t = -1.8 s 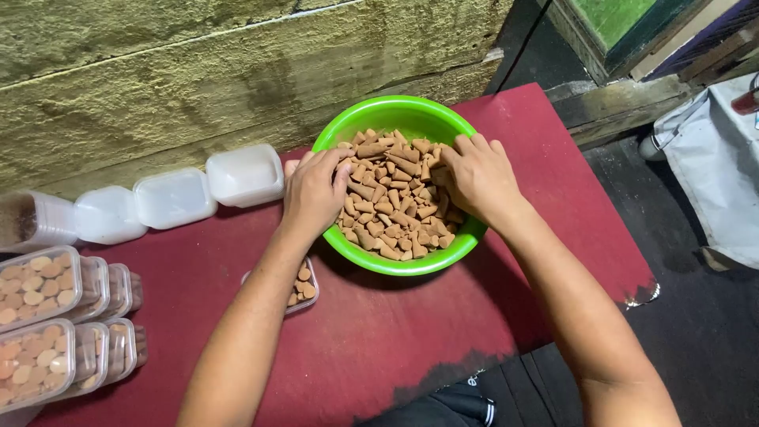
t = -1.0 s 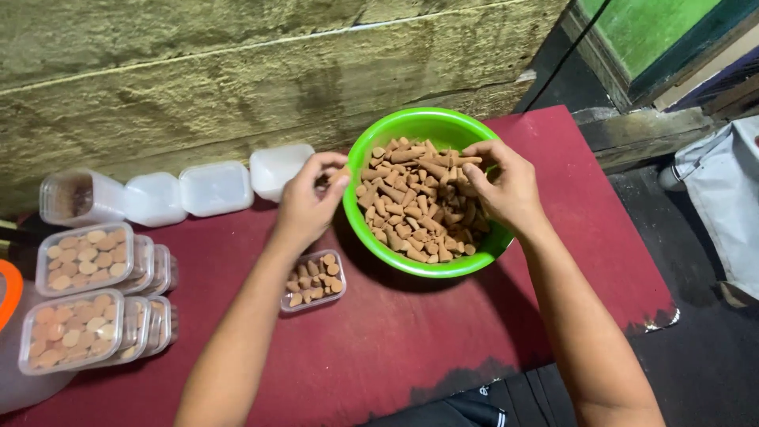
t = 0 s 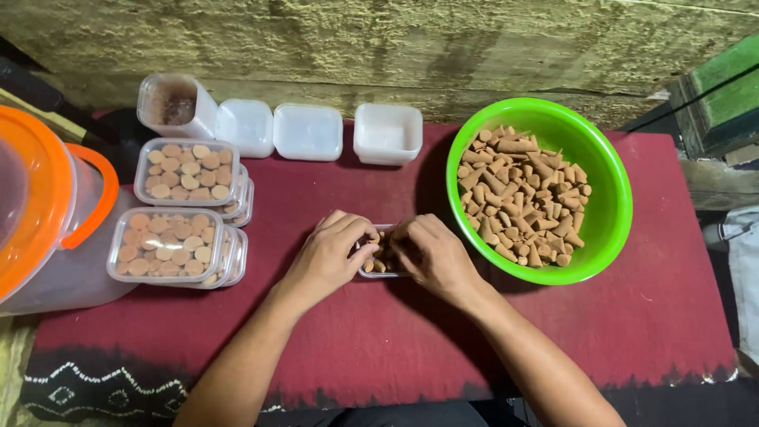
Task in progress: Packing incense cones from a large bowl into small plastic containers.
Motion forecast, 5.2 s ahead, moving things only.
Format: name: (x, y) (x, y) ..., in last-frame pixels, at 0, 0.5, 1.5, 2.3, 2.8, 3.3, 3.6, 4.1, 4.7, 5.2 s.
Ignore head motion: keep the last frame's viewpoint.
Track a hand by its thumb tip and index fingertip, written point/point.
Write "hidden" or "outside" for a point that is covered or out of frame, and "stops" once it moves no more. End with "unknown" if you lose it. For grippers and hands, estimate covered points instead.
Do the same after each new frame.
left hand: (371, 249)/(372, 241) (376, 247)/(373, 244) (367, 232)/(364, 235) (504, 285)/(479, 288) (557, 221)/(570, 199) (563, 220)/(581, 203) (543, 221)/(571, 206) (552, 175)/(561, 176) (554, 205)/(553, 192) (561, 203)/(558, 191)
right hand: (393, 247)/(395, 240) (389, 250)/(393, 244) (399, 248)/(403, 244) (614, 211)/(618, 210) (609, 210)/(618, 180) (606, 210)/(611, 186) (606, 210)/(609, 188) (605, 211)/(606, 188) stops

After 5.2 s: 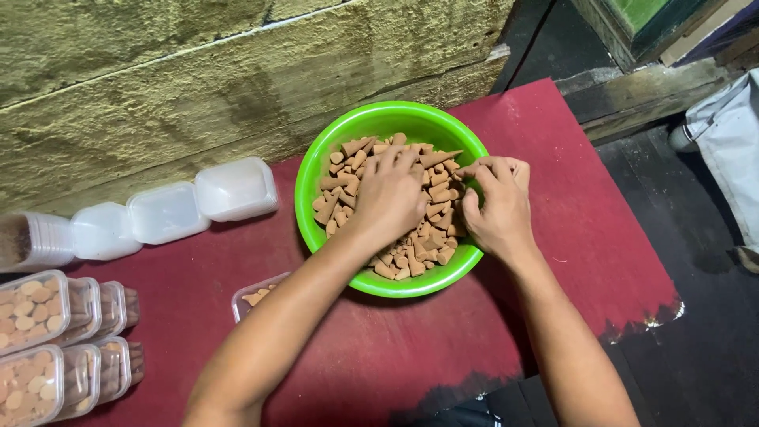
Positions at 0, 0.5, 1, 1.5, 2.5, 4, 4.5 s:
left hand: (418, 202)/(416, 189) (336, 156)/(341, 135) (336, 154)/(341, 139) (339, 161)/(347, 148) stops
right hand: (471, 193)/(461, 174) (458, 195)/(452, 188) (340, 255)/(329, 214) (411, 198)/(412, 185) (399, 216)/(388, 197) (411, 206)/(408, 192) (366, 250)/(338, 253)

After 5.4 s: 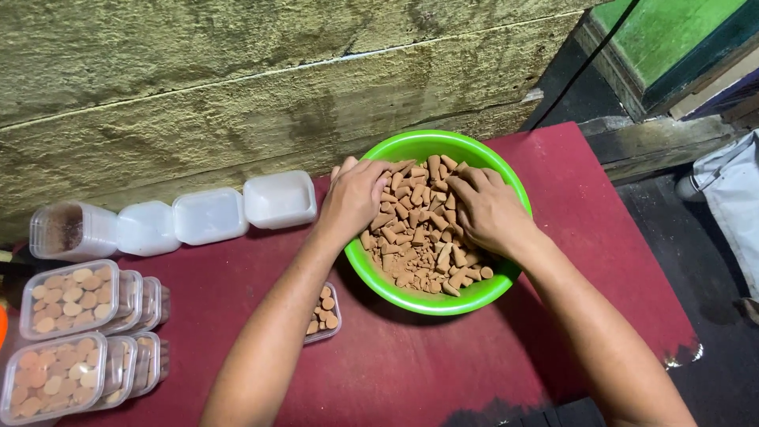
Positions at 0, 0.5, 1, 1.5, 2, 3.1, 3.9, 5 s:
right hand: (460, 206)/(448, 183) (432, 229)/(439, 227) (425, 225)/(434, 226) (419, 229)/(425, 221) (436, 210)/(436, 198) (424, 274)/(399, 271) (432, 210)/(431, 188) (436, 201)/(429, 187)

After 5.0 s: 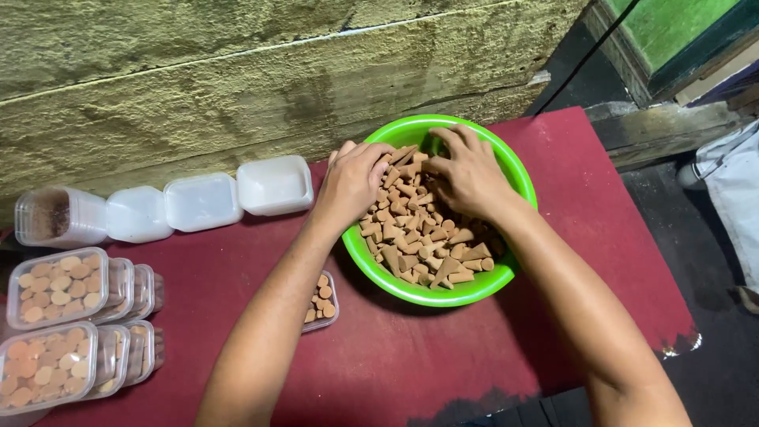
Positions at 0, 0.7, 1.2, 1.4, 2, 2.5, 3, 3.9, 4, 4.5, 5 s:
small bunch of brown incense cones: hidden hidden (275, 219) (258, 269) (308, 286) (305, 281) (318, 286) (309, 287) (308, 287) (298, 286) (308, 285)
brown incense cone: hidden hidden (463, 155) (473, 174) hidden hidden hidden (288, 302) (282, 309) hidden hidden
left hand: (386, 164)/(394, 153) (387, 163)/(395, 150) (275, 235)/(274, 212) (255, 290)/(251, 273) (280, 311)/(280, 297) (278, 303)/(275, 291) (289, 301)/(285, 288) (273, 303)/(280, 288) (267, 304)/(273, 291) (255, 303)/(259, 297) (245, 298)/(241, 313)
right hand: (437, 187)/(431, 172) (443, 182)/(447, 173) (462, 156)/(464, 152) (479, 178)/(477, 162) (306, 296)/(302, 287) (296, 298)/(294, 296) (282, 312)/(277, 296) (287, 311)/(290, 305) (283, 318)/(286, 313) (272, 325)/(274, 320) (295, 339)/(315, 337)

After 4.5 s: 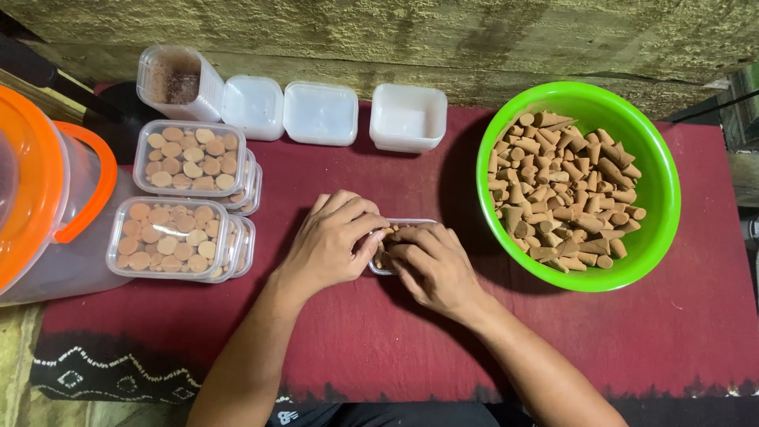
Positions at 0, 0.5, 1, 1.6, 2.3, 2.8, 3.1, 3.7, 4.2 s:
brown incense cone: hidden hidden hidden hidden hidden hidden hidden (640, 225) (687, 233)
left hand: (380, 234)/(382, 230) (368, 226)/(356, 240) (461, 201)/(475, 203) (508, 181)/(526, 161) (499, 177)/(511, 170) (503, 179)/(512, 178) (560, 182)/(571, 170) (646, 208)/(662, 198) (587, 184)/(594, 170)
right hand: (392, 261)/(393, 257) (438, 282)/(446, 285) (632, 211)/(630, 236) (645, 217)/(635, 243) (643, 219)/(637, 244) (640, 220)/(634, 243) (636, 220)/(628, 242) (654, 223)/(660, 210) (692, 233)/(699, 232)

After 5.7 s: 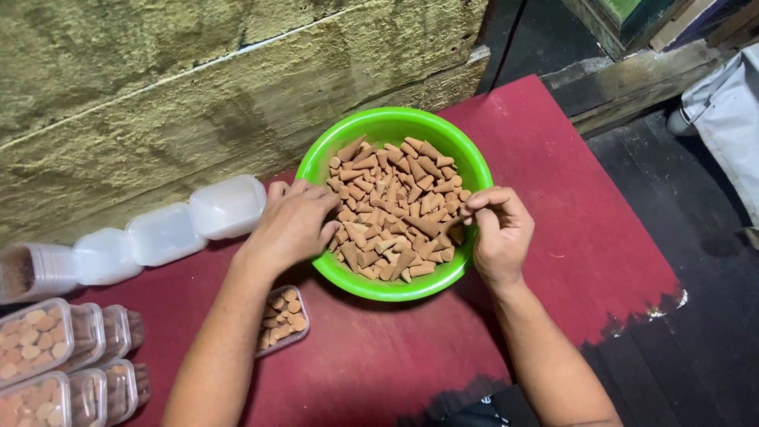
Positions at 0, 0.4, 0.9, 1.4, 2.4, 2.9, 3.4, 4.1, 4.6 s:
left hand: (334, 226)/(334, 214) (335, 223)/(338, 214) (336, 221)/(337, 213) (342, 219)/(344, 210) (396, 226)/(421, 214) (396, 258)/(405, 257) (379, 244)/(396, 218) (351, 256)/(366, 212) (361, 265)/(354, 264)

